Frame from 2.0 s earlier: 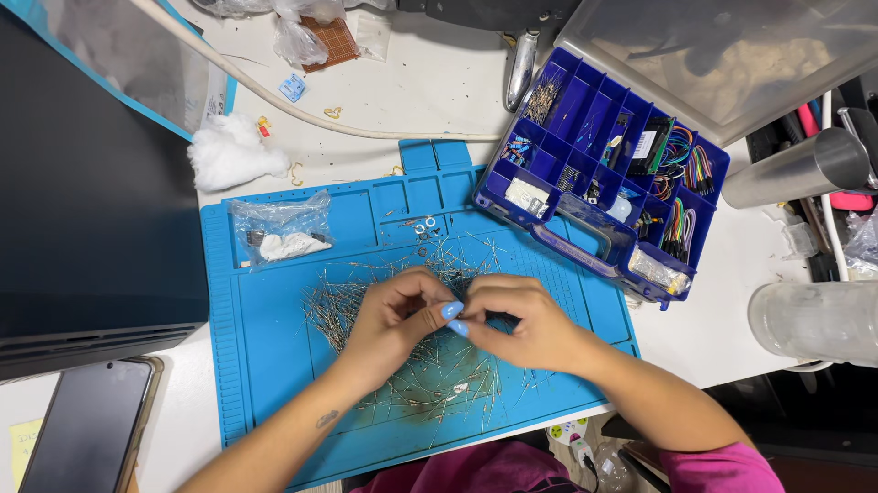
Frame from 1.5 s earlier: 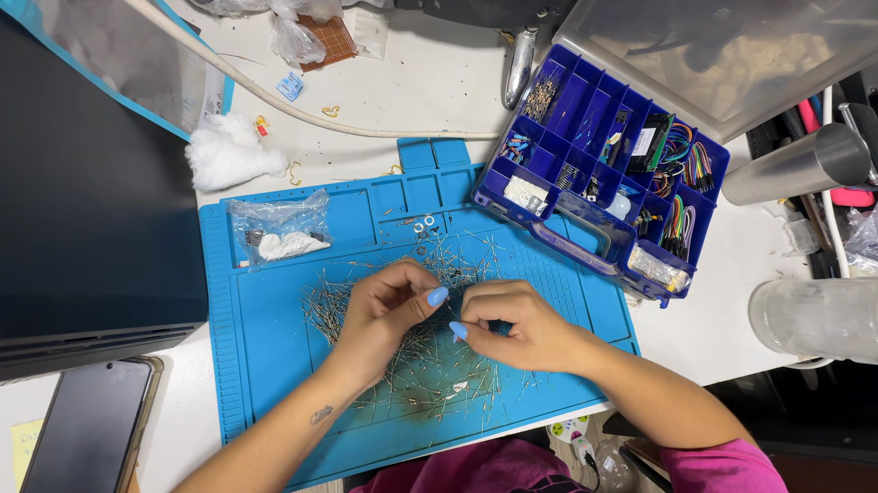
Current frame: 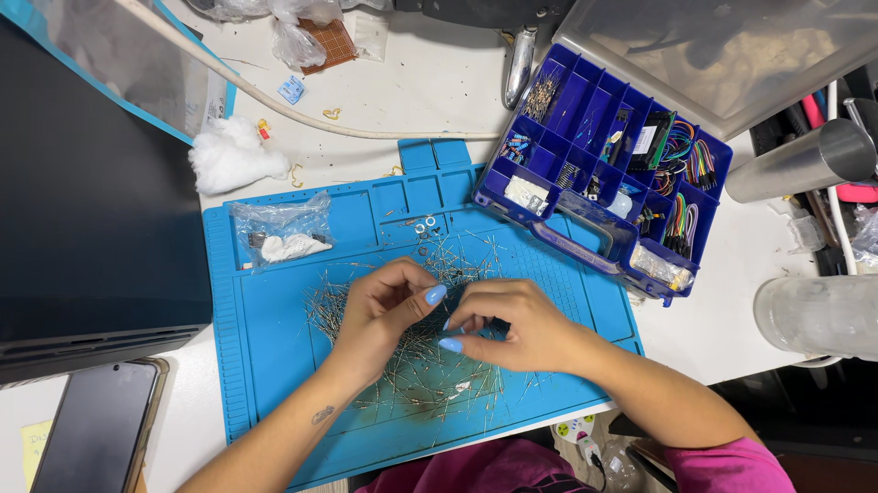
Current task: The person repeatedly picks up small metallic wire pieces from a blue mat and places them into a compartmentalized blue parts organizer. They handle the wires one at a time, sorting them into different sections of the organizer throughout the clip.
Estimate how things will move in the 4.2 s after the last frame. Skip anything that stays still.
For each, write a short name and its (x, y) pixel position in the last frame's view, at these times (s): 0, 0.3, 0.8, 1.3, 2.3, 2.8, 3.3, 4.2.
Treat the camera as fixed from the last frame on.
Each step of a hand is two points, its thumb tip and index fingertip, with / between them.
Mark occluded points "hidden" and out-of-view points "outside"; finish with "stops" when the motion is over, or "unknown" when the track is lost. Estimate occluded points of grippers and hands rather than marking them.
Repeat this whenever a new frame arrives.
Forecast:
thin metal wire piece: (447, 307) (449, 311) (448, 308) (460, 307) hidden hidden (444, 278) (472, 294)
right hand: (446, 340)/(450, 333) (453, 321)/(457, 340) (464, 319)/(474, 342) (473, 314)/(483, 327) (485, 338)/(489, 337) unknown

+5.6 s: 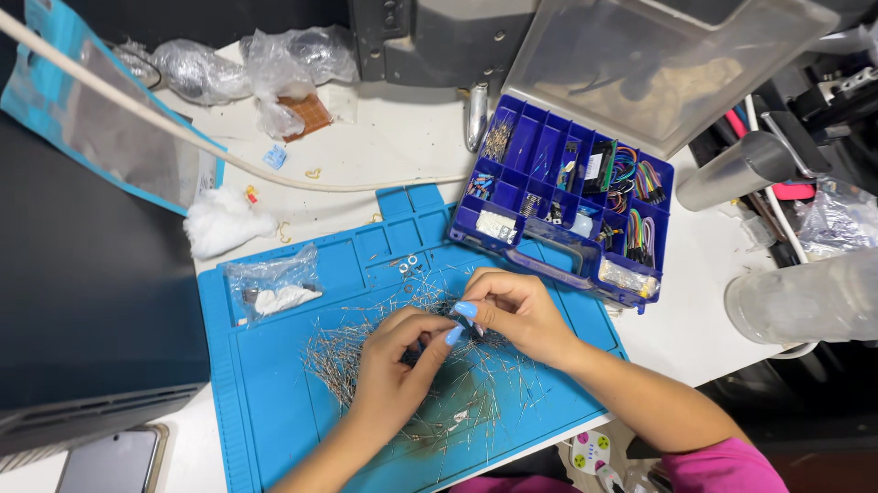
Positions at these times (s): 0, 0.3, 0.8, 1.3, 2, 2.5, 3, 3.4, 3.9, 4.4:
thin metal wire piece: (457, 320) (452, 323) (503, 270) (528, 142) hidden hidden hidden hidden hidden hidden
left hand: (454, 335)/(457, 334) (450, 335)/(452, 339) (453, 341)/(454, 349) (431, 336)/(440, 336) (429, 350)/(425, 327) (427, 335)/(428, 331) (430, 330)/(431, 328) (449, 347)/(444, 333) (443, 335)/(446, 336) (447, 340)/(445, 350)
right hand: (466, 309)/(466, 314) (459, 316)/(458, 319) (510, 257)/(512, 265) (532, 138)/(535, 150) (456, 313)/(447, 311) (455, 314)/(442, 309) (451, 310)/(441, 308) (460, 294)/(450, 296) (448, 314)/(442, 315) (456, 301)/(448, 305)

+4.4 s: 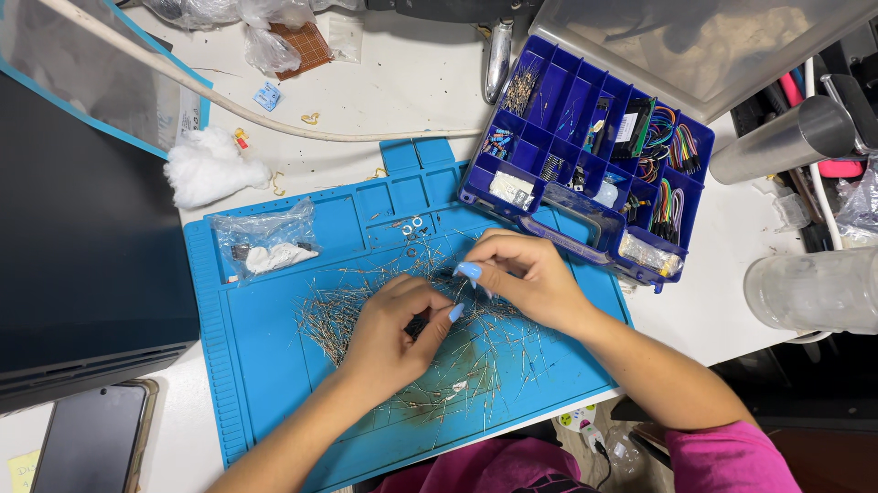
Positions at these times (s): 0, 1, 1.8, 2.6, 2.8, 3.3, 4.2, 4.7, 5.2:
thin metal wire piece: (458, 289) (452, 296) (486, 242) (560, 88) hidden hidden hidden hidden hidden
left hand: (455, 309)/(452, 320) (451, 311)/(448, 317) (446, 311)/(447, 321) (456, 332)/(449, 303) (463, 332)/(451, 310) (468, 352)/(458, 334) (456, 309)/(452, 313) (462, 309)/(461, 311) (464, 311)/(466, 313)
right hand: (466, 269)/(457, 273) (456, 275)/(454, 292) (500, 221)/(497, 228) (571, 77)/(571, 104) (538, 105)/(540, 129) (468, 286)/(467, 288) (474, 266)/(459, 257) (478, 267)/(475, 270) (473, 276)/(468, 279)

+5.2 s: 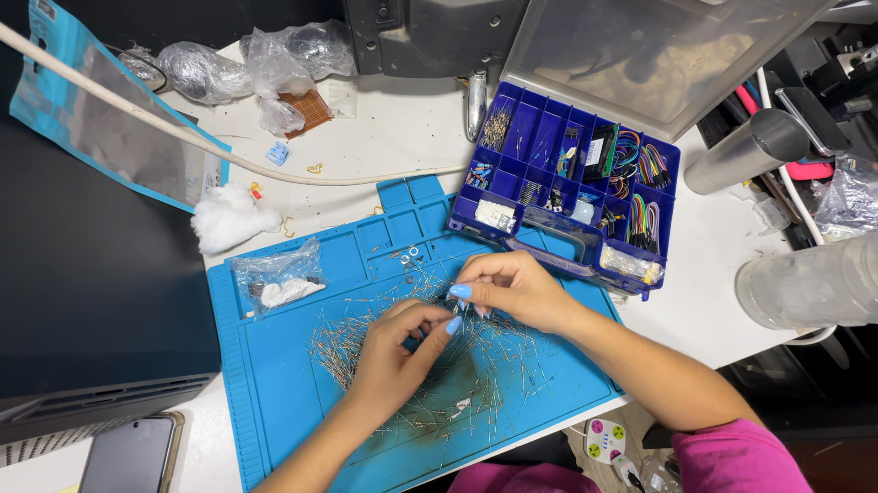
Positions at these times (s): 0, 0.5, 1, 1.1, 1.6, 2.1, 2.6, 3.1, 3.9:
left hand: (453, 326)/(456, 328) (443, 318)/(447, 322) (449, 323)/(448, 329) (453, 327)/(452, 333) (449, 325)/(444, 340) (453, 329)/(450, 344) (454, 337)/(446, 355) (459, 332)/(452, 347) (459, 335)/(445, 355)
right hand: (460, 293)/(456, 297) (461, 283)/(446, 280) (460, 289)/(445, 303) (458, 301)/(444, 302) (463, 285)/(460, 291) (455, 312)/(448, 310) (474, 287)/(475, 289) (460, 308)/(457, 312) (460, 307)/(455, 307)

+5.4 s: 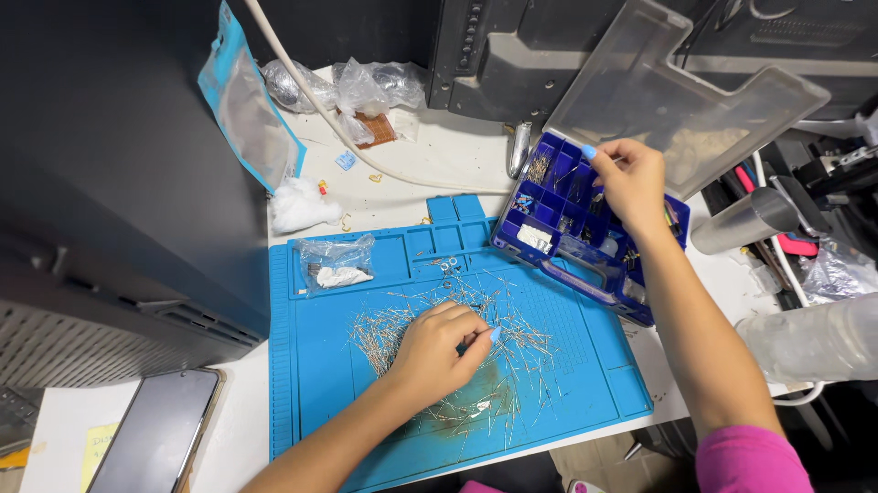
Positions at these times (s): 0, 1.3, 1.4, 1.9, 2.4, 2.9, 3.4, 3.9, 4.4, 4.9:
thin metal wire piece: hidden hidden hidden (479, 314) (483, 309) (487, 296) (490, 302) (494, 296) (486, 297) (482, 301)
left hand: (488, 330)/(486, 344) (469, 328)/(463, 301) (464, 328)/(462, 308) (468, 318)/(468, 317) (476, 307)/(474, 308) (476, 311)/(473, 316) (484, 315)/(485, 313) (483, 311)/(479, 319) (488, 337)/(485, 339) (492, 346)/(487, 344)
right hand: (591, 150)/(593, 153) (492, 290)/(484, 289) (492, 295)/(485, 291) (491, 307)/(481, 300) (493, 309)/(484, 313) (503, 285)/(497, 299) (501, 294)/(501, 316) (509, 284)/(500, 313) (496, 295)/(505, 310) (492, 299)/(498, 315)

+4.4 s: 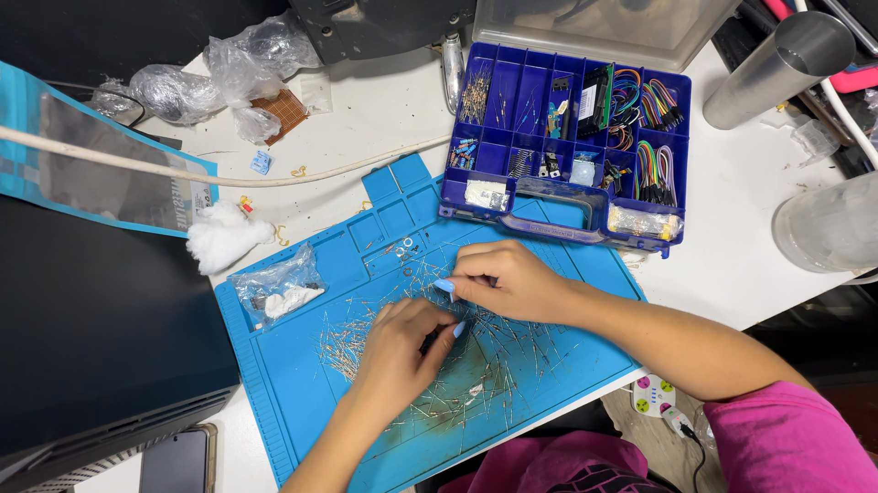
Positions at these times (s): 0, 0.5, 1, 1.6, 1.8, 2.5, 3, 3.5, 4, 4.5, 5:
thin metal wire piece: (438, 289) (436, 293) (437, 294) (440, 307) (440, 304) (443, 298) stops
left hand: (456, 328)/(456, 328) (464, 335)/(459, 333) (455, 333)/(451, 330) (443, 315)/(439, 317) (444, 317)/(440, 314) (440, 311)/(435, 315) (436, 311)/(438, 315) (438, 313)/(437, 322) (443, 317)/(438, 330) (444, 319)/(440, 329) (451, 322)/(440, 335)
right hand: (446, 285)/(465, 295) (445, 289)/(460, 302) (445, 290)/(454, 301) (442, 311)/(440, 304) (440, 309)/(444, 311) (446, 291)/(448, 296) (445, 295)/(445, 301) (447, 289)/(448, 297) (450, 289)/(450, 297) stops

